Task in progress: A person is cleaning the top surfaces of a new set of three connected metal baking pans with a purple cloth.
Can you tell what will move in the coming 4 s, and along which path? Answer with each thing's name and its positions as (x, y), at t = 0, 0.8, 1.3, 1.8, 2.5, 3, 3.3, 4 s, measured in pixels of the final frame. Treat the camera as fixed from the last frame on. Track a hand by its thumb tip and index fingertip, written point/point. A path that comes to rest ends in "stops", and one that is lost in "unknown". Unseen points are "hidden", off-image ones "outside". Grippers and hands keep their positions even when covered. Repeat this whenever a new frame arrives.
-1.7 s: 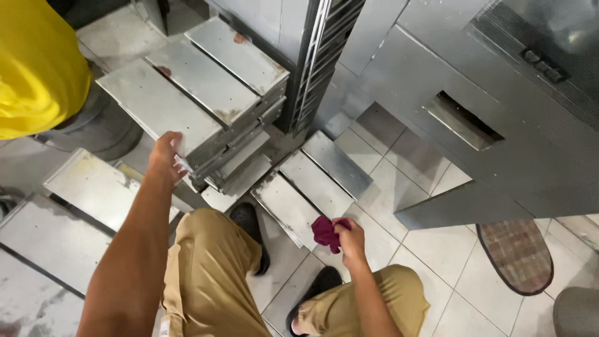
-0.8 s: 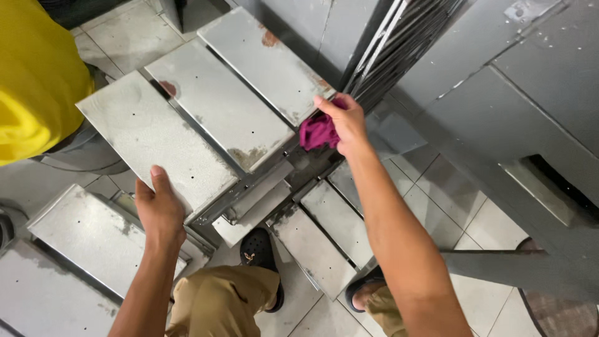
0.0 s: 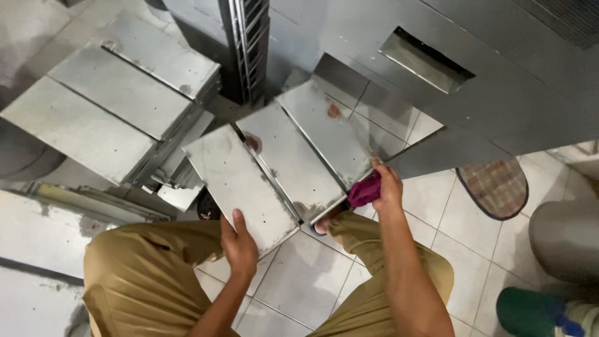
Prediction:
set of three connected metal baking pans: (288, 165) (285, 175) (282, 167) (283, 169) (291, 180) (283, 181) (287, 181) (289, 182)
purple cloth: (365, 190) (343, 169) (287, 181) (359, 184) (326, 152) (298, 126) (312, 132) (369, 191)
left hand: (233, 211)/(226, 207) (267, 230)/(253, 234) (263, 210)/(266, 184) (253, 167)/(232, 171) (277, 216)/(261, 219) (300, 228)/(277, 240) (288, 226)/(265, 236) (295, 239)/(299, 239)
right hand: (373, 163)/(378, 165) (350, 141)/(358, 146) (292, 191)/(294, 181) (355, 188)/(359, 185) (335, 155)/(336, 162) (304, 136)/(309, 144) (316, 144)/(317, 140) (362, 174)/(356, 160)

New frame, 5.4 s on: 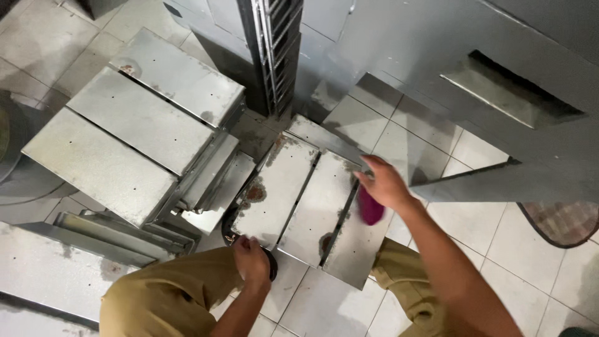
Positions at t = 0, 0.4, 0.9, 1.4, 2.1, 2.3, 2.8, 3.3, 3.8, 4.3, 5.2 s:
purple cloth: (371, 204) (322, 187) (287, 148) (262, 164) (300, 139) (248, 196) (288, 133) (297, 136) (299, 140) (283, 147) (285, 186)
left hand: (251, 241)/(243, 238) (251, 233)/(248, 234) (259, 224)/(238, 210) (269, 229)/(254, 206) (271, 228)/(221, 212) (269, 234)/(220, 225) (269, 225)/(263, 197) (289, 231)/(272, 202) (290, 231)/(271, 203) (256, 220)/(228, 212) (257, 223)/(223, 216)
right hand: (358, 173)/(360, 155) (309, 146)/(310, 143) (276, 167)/(278, 162) (272, 178)/(269, 178) (304, 162)/(301, 152) (266, 208)/(262, 209) (294, 150)/(288, 138) (305, 155)/(296, 144) (297, 154)/(295, 158) (287, 173)/(283, 158) (288, 203)/(281, 189)

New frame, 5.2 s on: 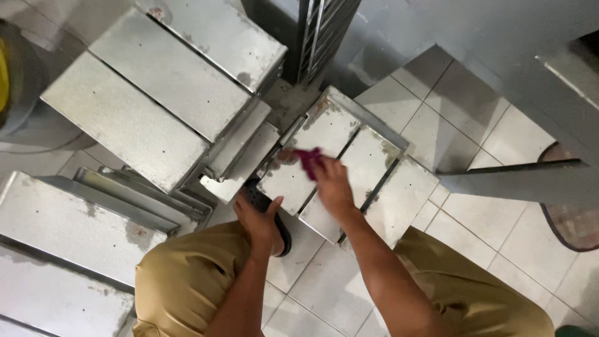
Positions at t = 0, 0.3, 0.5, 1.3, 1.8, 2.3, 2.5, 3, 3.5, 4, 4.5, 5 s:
purple cloth: (310, 161) (283, 178) (331, 133) (321, 166) (385, 148) (371, 154) (361, 161) (381, 149) (378, 148) (381, 165) (412, 169) (417, 184)
left hand: (279, 196)/(245, 186) (285, 200)/(280, 184) (296, 202)/(283, 184) (314, 193)/(291, 176) (335, 217)/(303, 174) (333, 215)/(302, 174) (335, 216)/(302, 173) (335, 215)/(301, 173) (318, 202)/(297, 174) (320, 190)/(299, 174) (326, 218)/(301, 173) (323, 218)/(300, 172)
right hand: (312, 179)/(306, 164) (300, 194)/(286, 179) (338, 158)/(330, 138) (324, 183)/(318, 160) (373, 161)/(377, 145) (356, 175)/(362, 158) (361, 171)/(363, 154) (369, 168)/(376, 146) (360, 167)/(370, 156) (366, 180)/(373, 169) (399, 183)/(408, 166) (401, 194)/(415, 184)

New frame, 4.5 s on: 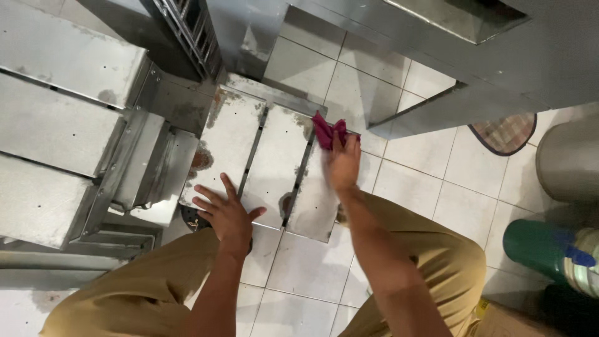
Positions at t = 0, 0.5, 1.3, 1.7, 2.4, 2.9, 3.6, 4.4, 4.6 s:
purple cloth: (331, 133) (343, 145) (347, 138) (333, 137) (336, 133) (334, 145) (302, 185) (277, 118) (210, 141)
right hand: (324, 150)/(326, 132) (333, 159)/(341, 145) (338, 149)/(344, 138) (326, 152)/(328, 138) (326, 153)/(329, 142) (324, 170)/(327, 150) (298, 200)/(301, 174) (267, 141)/(266, 117) (220, 155)/(203, 136)

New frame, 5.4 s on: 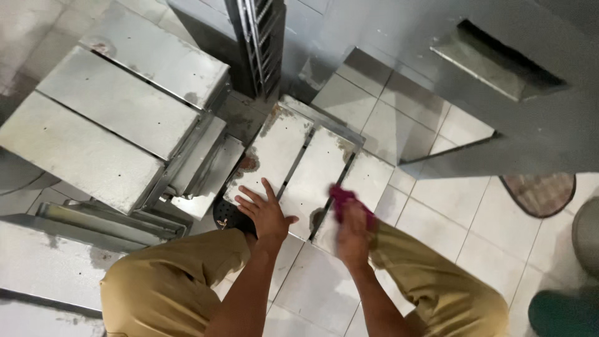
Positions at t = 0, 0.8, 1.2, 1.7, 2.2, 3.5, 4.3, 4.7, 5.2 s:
set of three connected metal baking pans: (314, 183) (316, 189) (314, 184) (316, 186) (314, 192) (300, 202) (297, 199) (303, 203) (296, 198)
purple cloth: (350, 206) (317, 239) (375, 197) (378, 196) (385, 177) (356, 191) (356, 214) (384, 208) (321, 219)
left hand: (296, 222)/(262, 183) (296, 224)/(265, 186) (278, 202)/(251, 182) (262, 213)/(245, 208) (275, 229)/(244, 223) (306, 235)/(293, 208) (304, 231)/(294, 206) stops
right hand: (342, 228)/(342, 208) (316, 260)/(311, 238) (368, 217)/(379, 198) (380, 202)/(387, 186) (385, 178)/(389, 166) (347, 214)/(350, 195) (340, 236)/(355, 211) (386, 219)/(389, 210) (320, 232)/(321, 216)

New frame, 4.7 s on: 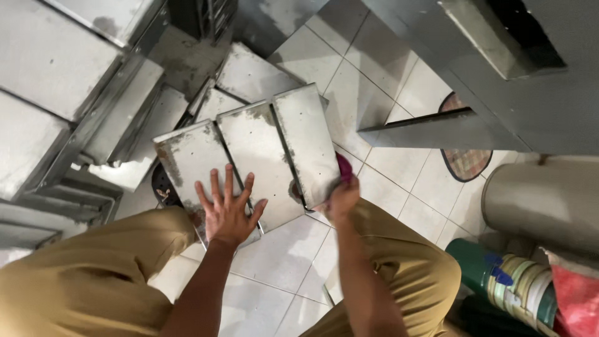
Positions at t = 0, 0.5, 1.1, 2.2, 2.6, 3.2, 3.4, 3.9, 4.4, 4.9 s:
purple cloth: (343, 170) (284, 186) (305, 133) (296, 106) (289, 115) (316, 109) (287, 124) (317, 117) (291, 139) (313, 144)
right hand: (346, 181)/(349, 172) (283, 200)/(284, 183) (298, 142)/(298, 130) (292, 101)/(293, 98) (282, 123)/(283, 119) (305, 118)/(307, 103) (287, 136)/(285, 119) (310, 115)/(310, 108) (293, 140)/(294, 124) (304, 140)/(304, 150)

